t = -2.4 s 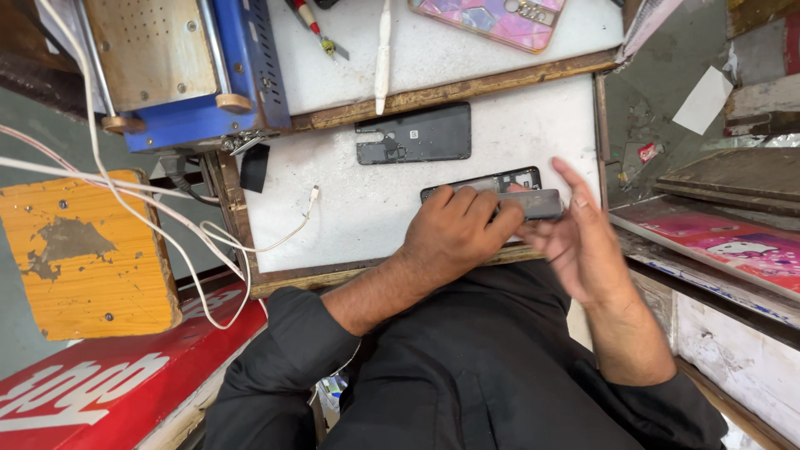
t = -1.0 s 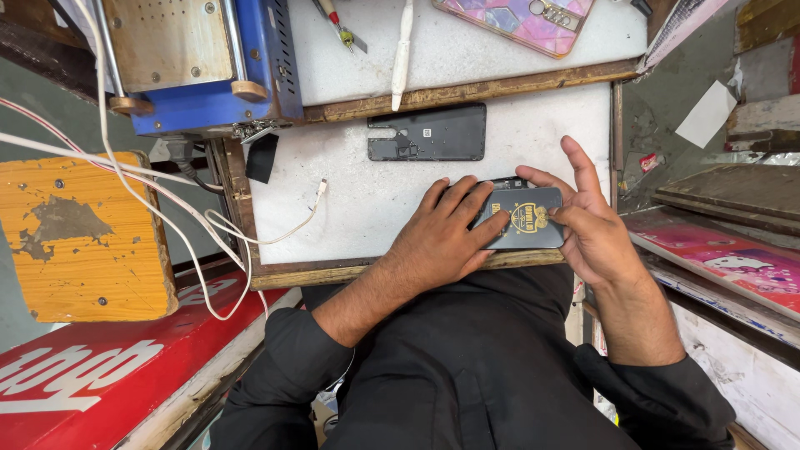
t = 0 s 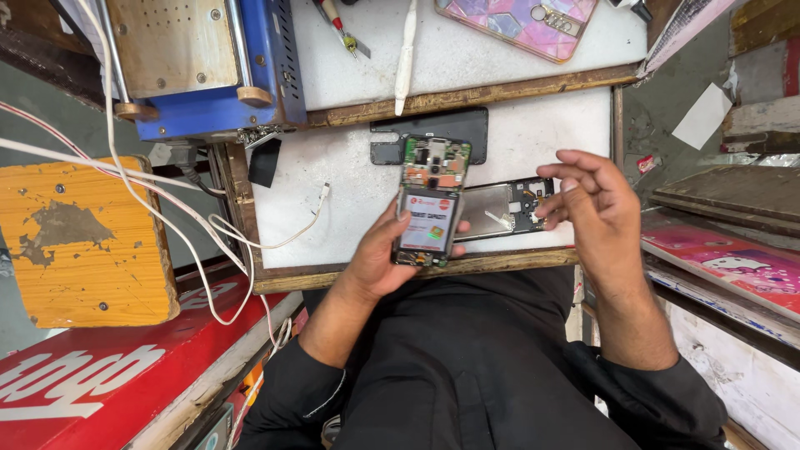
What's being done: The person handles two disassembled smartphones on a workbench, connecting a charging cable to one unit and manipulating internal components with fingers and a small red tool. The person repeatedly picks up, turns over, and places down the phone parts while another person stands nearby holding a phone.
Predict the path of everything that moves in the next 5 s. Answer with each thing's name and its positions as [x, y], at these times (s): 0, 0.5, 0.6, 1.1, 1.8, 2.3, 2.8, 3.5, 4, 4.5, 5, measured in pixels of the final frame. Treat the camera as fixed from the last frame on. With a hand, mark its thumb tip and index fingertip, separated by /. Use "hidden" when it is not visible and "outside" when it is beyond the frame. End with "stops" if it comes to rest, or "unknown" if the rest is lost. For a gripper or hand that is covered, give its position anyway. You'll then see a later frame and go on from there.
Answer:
opened smartphone with battery and circuit board: [429, 202] [353, 229] [354, 232] [357, 226] [286, 282] [286, 282] [286, 282] [286, 282] [316, 245] [324, 245] [325, 243]
small silver metal bracket: [499, 221] [491, 225] [488, 224] [447, 235] [391, 251] [396, 235] hidden hidden hidden hidden hidden
left hand: [405, 212]/[432, 184] [345, 240]/[348, 217] [346, 242]/[353, 219] [358, 232]/[357, 196] [395, 276]/[383, 242] [377, 261]/[374, 250] [396, 251]/[397, 234] [392, 258]/[388, 236] [369, 241]/[363, 207] [369, 243]/[369, 211] [374, 248]/[370, 211]
right hand: [567, 182]/[560, 156] [508, 227]/[513, 214] [494, 231]/[502, 217] [490, 227]/[501, 223] [405, 241]/[403, 247] [407, 215]/[403, 196] [402, 218]/[395, 194] [431, 224]/[429, 204] [395, 236]/[384, 216] [385, 242]/[379, 213] [381, 242]/[376, 215]

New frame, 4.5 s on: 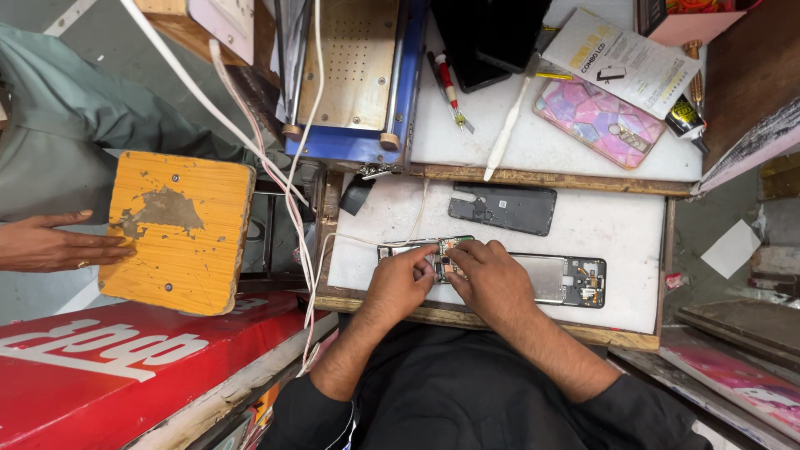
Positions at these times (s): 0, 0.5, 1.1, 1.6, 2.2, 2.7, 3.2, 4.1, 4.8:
left hand: [431, 274]/[437, 246] [434, 280]/[437, 247] [435, 280]/[435, 249] [433, 284]/[433, 252] [419, 292]/[441, 271] [421, 291]/[440, 271] [419, 296]/[438, 275] [419, 289]/[428, 269] [432, 210]/[428, 192]
right hand: [450, 276]/[450, 249] [448, 275]/[449, 250] [455, 258]/[454, 247] [459, 248]/[459, 239] [460, 254]/[459, 242] [460, 271]/[459, 255] [463, 287]/[450, 264] [458, 287]/[450, 267] [453, 281]/[452, 268]

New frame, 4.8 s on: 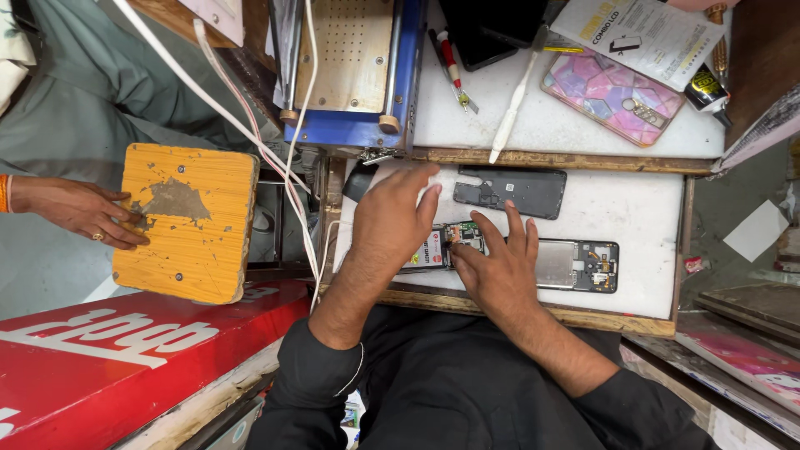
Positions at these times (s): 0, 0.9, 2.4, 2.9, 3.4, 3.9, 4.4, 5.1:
small red screwdriver: [449, 58] [449, 58] [445, 50] [437, 57] [438, 68] [377, 250] [393, 243] [440, 195]
small metal blade: [472, 106] [472, 106] hidden hidden [483, 104] [492, 101] stops
left hand: [433, 192]/[428, 174] [402, 184]/[394, 177] [464, 95]/[457, 75] [472, 103]/[462, 91] [462, 123]/[465, 104] [383, 260]/[386, 246] [402, 256]/[388, 252] [451, 204]/[433, 172]
right hand: [457, 264]/[455, 251] [455, 265]/[456, 252] [458, 255]/[453, 240] [487, 164]/[490, 138] [485, 113]/[494, 109] [550, 182]/[541, 174] [562, 271]/[551, 256] outside

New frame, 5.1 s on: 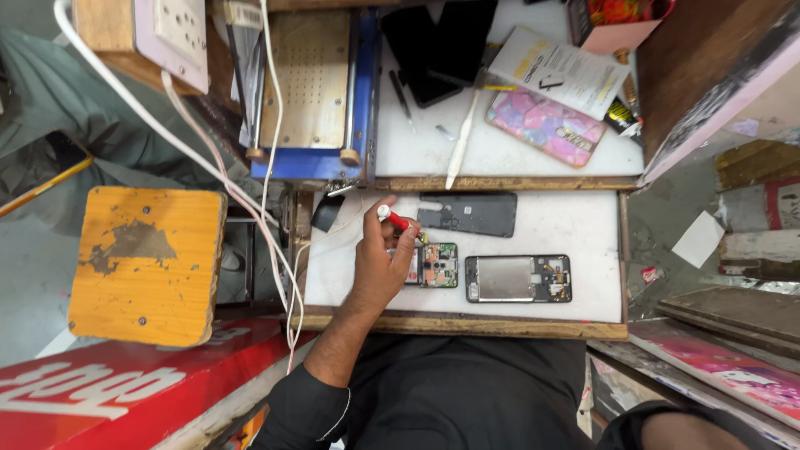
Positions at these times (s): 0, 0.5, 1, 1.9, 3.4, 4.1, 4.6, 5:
small red screwdriver: [399, 221] [419, 198] [453, 201] [439, 206] [370, 272] [446, 221] [448, 216] [393, 211]
left hand: [412, 230]/[393, 201] [431, 207]/[413, 179] [462, 214]/[453, 180] [452, 218]/[433, 184] [374, 275]/[366, 255] [445, 227]/[448, 214] [446, 226]/[445, 213] [399, 218]/[398, 207]
right hand: outside [558, 383]/[544, 377] [491, 324]/[491, 315] [469, 229]/[473, 218] [505, 230]/[505, 219] [474, 225]/[470, 216] [469, 222]/[467, 213] [501, 215]/[489, 205]

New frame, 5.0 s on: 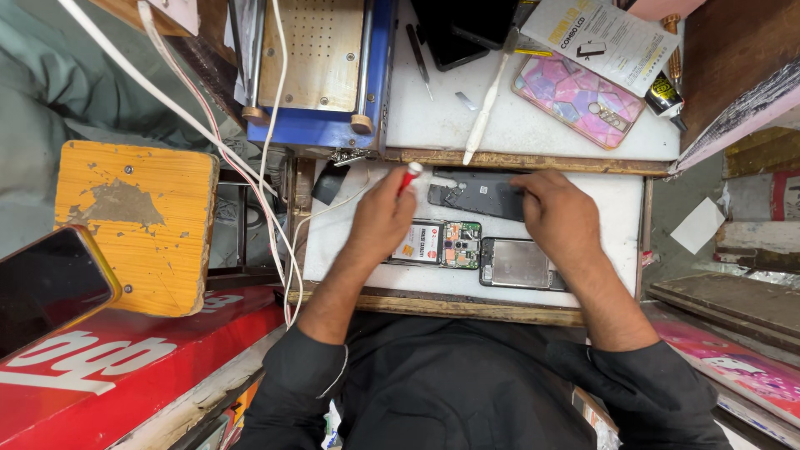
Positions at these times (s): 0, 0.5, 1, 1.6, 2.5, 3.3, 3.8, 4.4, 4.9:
dark grey phone back cover: [481, 195] [489, 191] [488, 189] [485, 184] [460, 191] [479, 193] stops
small red screwdriver: [408, 180] [443, 173] [446, 169] [439, 166] [413, 185] [427, 190] [447, 203] stops
left hand: [413, 188]/[413, 176] [454, 177]/[436, 148] [458, 176]/[444, 143] [452, 170]/[435, 142] [430, 191]/[407, 160] [444, 198]/[417, 160] [463, 212]/[443, 171] stops
right hand: [525, 193]/[513, 181] [493, 209]/[482, 192] [493, 213]/[481, 197] [479, 200]/[475, 185] [472, 193]/[470, 185] [502, 185]/[510, 185] [482, 222]/[493, 214] stops

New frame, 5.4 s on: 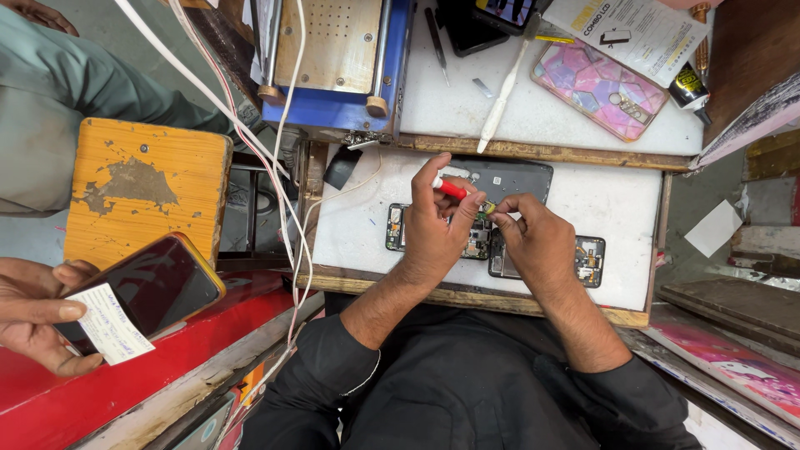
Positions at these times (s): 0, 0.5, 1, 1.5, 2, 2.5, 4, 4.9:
opened smartphone with battery and circuit board: [402, 228] [402, 228] [402, 228] [433, 231] [433, 232] [436, 231] [440, 233] [458, 231]
small red screwdriver: [454, 190] [466, 202] [429, 196] [404, 231] [411, 237] [420, 254] [425, 253] [444, 261]
left hand: [480, 196]/[446, 157] [491, 207]/[465, 172] [455, 200]/[424, 167] [426, 230]/[397, 205] [434, 239]/[407, 214] [441, 256]/[418, 235] [444, 253]/[424, 234] [459, 260]/[448, 247]
right hand: [490, 216]/[504, 211] [494, 214]/[505, 208] [500, 215]/[507, 202] [458, 247]/[461, 225] [467, 237]/[462, 223] [469, 241]/[466, 231] [473, 260]/[458, 247] [688, 267]/[675, 261]

